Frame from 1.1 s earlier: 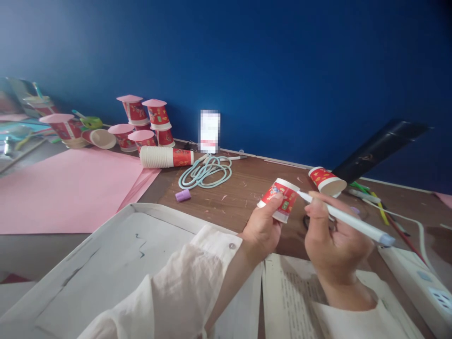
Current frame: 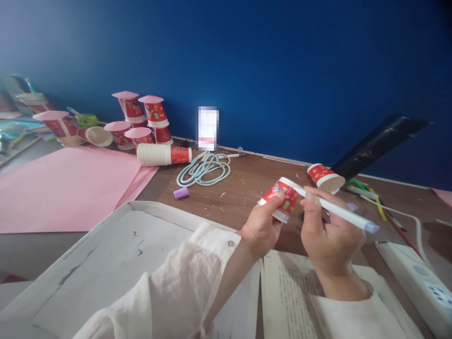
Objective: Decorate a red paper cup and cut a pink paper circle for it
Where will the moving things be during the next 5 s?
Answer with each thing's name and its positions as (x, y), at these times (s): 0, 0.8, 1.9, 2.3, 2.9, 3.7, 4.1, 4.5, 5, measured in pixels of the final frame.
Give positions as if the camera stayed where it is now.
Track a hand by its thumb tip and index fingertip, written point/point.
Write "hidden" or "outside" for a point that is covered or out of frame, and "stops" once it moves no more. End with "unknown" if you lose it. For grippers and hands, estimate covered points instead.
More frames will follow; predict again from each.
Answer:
white marker pen: (337, 210) (338, 211) (338, 210) (335, 209) (330, 209) (328, 209) (329, 212) (321, 210) (321, 211)
left hand: (285, 191)/(285, 190) (283, 190)/(283, 190) (278, 188)/(279, 189) stops
right hand: (309, 196)/(305, 188) (310, 196)/(305, 189) (310, 197)/(305, 189) (308, 197)/(304, 190) (304, 198)/(300, 192) (302, 198)/(298, 193) (302, 200)/(297, 193) (297, 200)/(293, 192) (297, 199)/(293, 193)

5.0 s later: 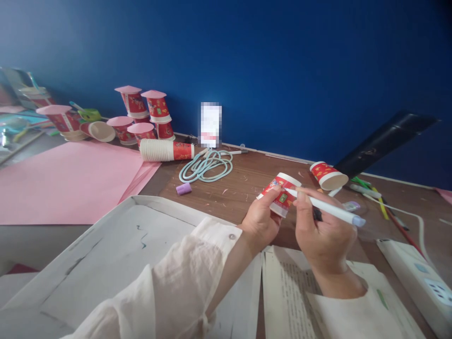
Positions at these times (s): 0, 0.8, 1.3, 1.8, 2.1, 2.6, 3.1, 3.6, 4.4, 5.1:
red patterned paper cup: (280, 194) (279, 193) (279, 192) (281, 193) (282, 195) (282, 194) (281, 194) (280, 194) (281, 193) (296, 196)
white marker pen: (325, 207) (327, 205) (329, 204) (334, 206) (332, 206) (331, 206) (331, 205) (332, 205) (345, 209) (336, 203)
left hand: (280, 185)/(282, 185) (277, 184)/(278, 184) (277, 184)/(278, 183) (281, 185)/(282, 184) (282, 187)/(283, 185) (283, 186)/(283, 185) (281, 185)/(283, 184) (279, 185)/(280, 183) (277, 183)/(277, 184) (305, 194)/(308, 189)
right hand: (301, 196)/(297, 189) (303, 195)/(298, 189) (304, 194)/(300, 189) (308, 195)/(302, 188) (306, 195)/(302, 187) (306, 195)/(301, 187) (306, 194)/(301, 188) (308, 194)/(303, 188) (319, 191)/(316, 182) (324, 185)/(307, 179)

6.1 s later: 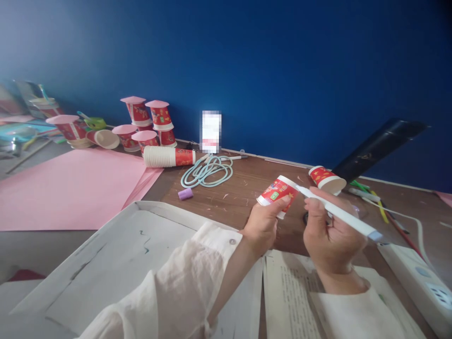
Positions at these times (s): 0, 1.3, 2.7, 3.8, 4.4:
white marker pen: (338, 213) (340, 216) (332, 211) (330, 210) (328, 210)

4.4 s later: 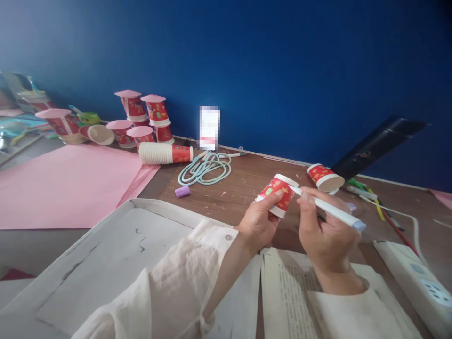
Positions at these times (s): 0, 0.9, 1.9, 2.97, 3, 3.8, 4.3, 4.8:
red patterned paper cup: (278, 195) (277, 195) (276, 195) (275, 195) (275, 195) (295, 197) (281, 196) (279, 195)
white marker pen: (327, 207) (329, 205) (320, 206) (317, 207) (317, 207) (334, 205) (351, 198) (343, 208)
left hand: (284, 189)/(282, 186) (283, 190)/(283, 187) (282, 190)/(280, 188) (281, 189)/(278, 187) (281, 189)/(278, 187) (292, 191)/(299, 188) (289, 192)/(285, 189) (291, 193)/(285, 190)
right hand: (304, 196)/(301, 190) (306, 196)/(304, 187) (300, 196)/(295, 192) (298, 198)/(292, 196) (299, 198)/(293, 195) (322, 184)/(313, 179) (331, 186)/(332, 174) (314, 197)/(312, 187)

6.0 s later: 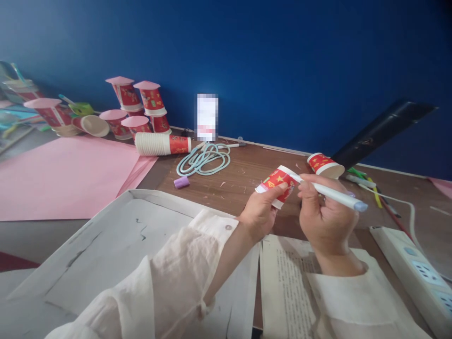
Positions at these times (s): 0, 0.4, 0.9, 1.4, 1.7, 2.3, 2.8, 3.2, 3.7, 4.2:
white marker pen: (328, 191) (330, 192) (330, 192) (330, 192) (326, 192) (320, 193) (318, 194) (326, 193) (317, 193) (316, 192)
left hand: (290, 183)/(285, 180) (291, 182)/(285, 180) (286, 180)/(283, 178) (285, 179)/(282, 178) (283, 179)/(281, 178) (283, 178)/(280, 177) (282, 178)/(278, 176) (285, 179)/(281, 177) stops
right hand: (305, 183)/(299, 178) (305, 183)/(300, 177) (305, 183)/(300, 177) (304, 183)/(301, 177) (302, 183)/(298, 178) (298, 185)/(295, 180) (294, 186)/(291, 181) (302, 184)/(298, 177) (294, 184)/(291, 179) (294, 185)/(291, 180)

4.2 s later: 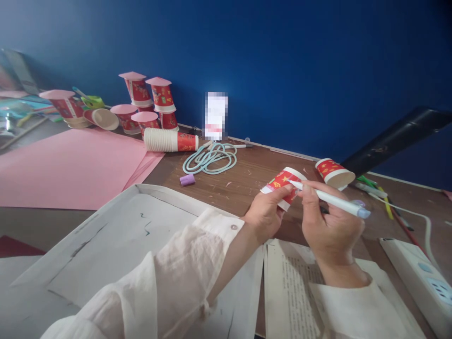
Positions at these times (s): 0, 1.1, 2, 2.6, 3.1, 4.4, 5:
white marker pen: (329, 198) (330, 198) (345, 199) (338, 197) (334, 196) (341, 197) (338, 197)
right hand: (305, 188)/(302, 183) (306, 189)/(303, 182) (320, 186)/(317, 177) (317, 186)/(312, 179) stops

